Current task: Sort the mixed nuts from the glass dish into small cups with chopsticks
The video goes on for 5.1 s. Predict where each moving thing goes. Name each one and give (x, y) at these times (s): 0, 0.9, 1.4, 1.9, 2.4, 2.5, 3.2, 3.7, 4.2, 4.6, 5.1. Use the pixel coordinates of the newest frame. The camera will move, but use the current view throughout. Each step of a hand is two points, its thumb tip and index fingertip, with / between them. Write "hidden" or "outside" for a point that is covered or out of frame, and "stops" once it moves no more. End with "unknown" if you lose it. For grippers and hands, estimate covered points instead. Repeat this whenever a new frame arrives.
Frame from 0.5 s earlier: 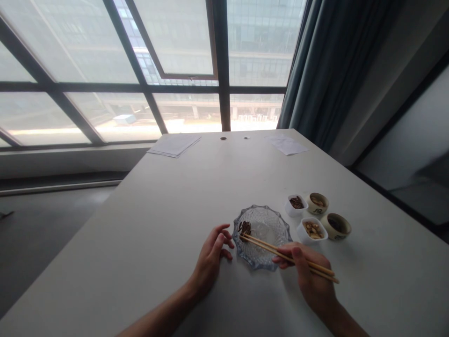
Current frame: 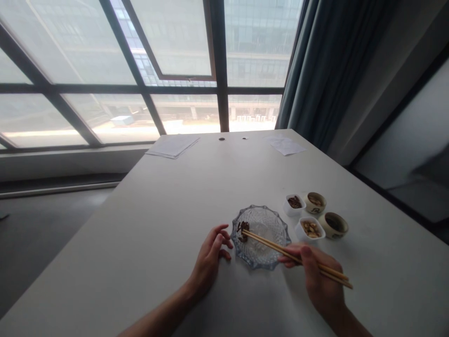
pair of wooden chopsticks: (297, 257) (413, 264) outside (304, 255) (291, 254) (294, 253) (313, 245) (355, 242) (295, 250) (343, 241) (298, 251)
right hand: (302, 245)/(286, 253) (413, 243)/(390, 247) outside/(430, 269) (308, 244)/(295, 251) (292, 242)/(282, 250) (293, 242)/(285, 249) (321, 234)/(306, 238) (359, 229)/(340, 230) (293, 241)/(284, 246) (341, 228)/(327, 230) (301, 243)/(291, 246)

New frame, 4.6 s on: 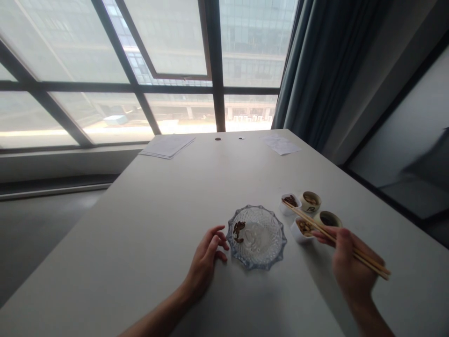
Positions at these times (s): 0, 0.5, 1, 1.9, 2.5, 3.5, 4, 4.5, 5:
pair of wooden chopsticks: (336, 240) (292, 250) (284, 249) (331, 238) (285, 251) (293, 254) (297, 254) (349, 238) (287, 256)
right hand: (335, 226)/(321, 228) (295, 242)/(286, 245) (286, 240)/(276, 246) (333, 230)/(321, 230) (286, 242)/(276, 249) (296, 246)/(282, 249) (299, 244)/(287, 249) (352, 225)/(336, 227) (290, 249)/(277, 256)

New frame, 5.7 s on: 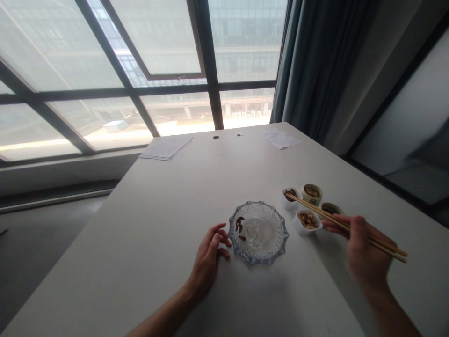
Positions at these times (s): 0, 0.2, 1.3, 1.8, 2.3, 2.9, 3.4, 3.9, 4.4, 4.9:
pair of wooden chopsticks: (347, 227) (349, 229) (348, 226) (292, 245) (287, 253) (295, 261) (301, 256) (344, 234) (299, 245) (282, 245)
right hand: (351, 214)/(333, 217) (353, 215)/(336, 217) (356, 212)/(338, 216) (295, 238)/(284, 243) (285, 246)/(274, 252) (294, 255)/(278, 262) (297, 250)/(289, 259) (344, 222)/(330, 222) (302, 241)/(289, 243) (280, 241)/(268, 247)

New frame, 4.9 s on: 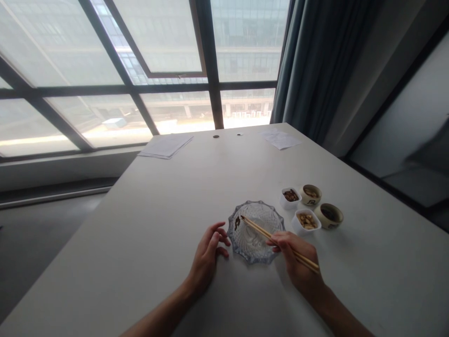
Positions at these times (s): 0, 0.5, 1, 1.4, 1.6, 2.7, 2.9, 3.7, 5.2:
pair of wooden chopsticks: (281, 244) (336, 228) (284, 247) (283, 249) (284, 252) (318, 241) (338, 231) (285, 247) (288, 251)
right hand: (280, 241)/(268, 246) (338, 217)/(326, 218) (280, 244)/(272, 246) (280, 246)/(268, 246) (282, 246)/(271, 249) (317, 231)/(304, 232) (340, 219)/(327, 218) (284, 239)/(274, 246) (284, 244)/(276, 251)

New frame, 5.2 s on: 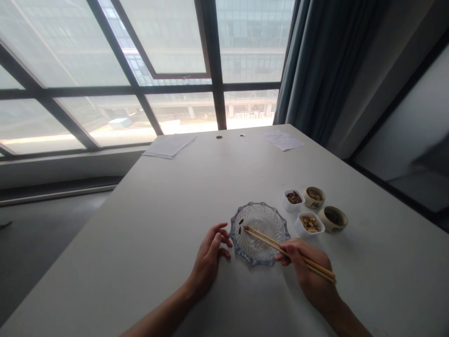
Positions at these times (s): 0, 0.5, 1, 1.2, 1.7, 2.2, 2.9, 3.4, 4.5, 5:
pair of wooden chopsticks: (290, 254) (333, 240) (310, 244) (285, 246) (284, 252) (326, 240) (287, 257) (289, 262) (287, 234) (276, 235)
small dark brown nut: (247, 227) (278, 197) hidden hidden hidden hidden hidden hidden hidden hidden
small dark brown nut: (241, 222) (241, 222) (241, 222) (241, 222) (242, 224) (274, 198) hidden hidden hidden hidden
left hand: (221, 232)/(228, 226) (222, 232)/(227, 226) (222, 231)/(227, 226) (222, 232)/(228, 226) (221, 232)/(228, 226) (221, 232)/(227, 226) (221, 232)/(228, 226) (221, 232)/(227, 226) (224, 233)/(228, 226) (217, 230)/(219, 219)
right hand: (287, 247)/(278, 254) (328, 231)/(318, 230) (312, 236)/(300, 237) (284, 241)/(274, 242) (280, 247)/(270, 250) (324, 232)/(311, 228) (283, 249)/(274, 255) (287, 254)/(273, 262) (280, 237)/(273, 227) (282, 261)/(273, 233)

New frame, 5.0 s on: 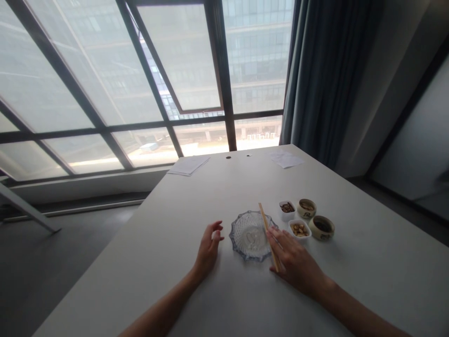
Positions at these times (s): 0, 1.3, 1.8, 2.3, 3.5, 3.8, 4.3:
pair of wooden chopsticks: (269, 237) (268, 233) (271, 236) (332, 249) (366, 231) stops
small white plastic cup for dark nuts: (287, 210) (287, 210) (287, 210) (287, 210) (258, 223) (255, 222) (249, 212)
left hand: (220, 229)/(223, 222) (256, 243)/(256, 251) (276, 221)/(287, 233) (338, 229)/(354, 239) (251, 224)/(266, 223) (251, 221)/(265, 228) (243, 222)/(253, 205)
right hand: (274, 261)/(265, 235) (264, 249)/(268, 266) (287, 291)/(285, 274) (327, 257)/(326, 241) (382, 223)/(358, 226) (380, 224)/(359, 227) (382, 227)/(357, 230)

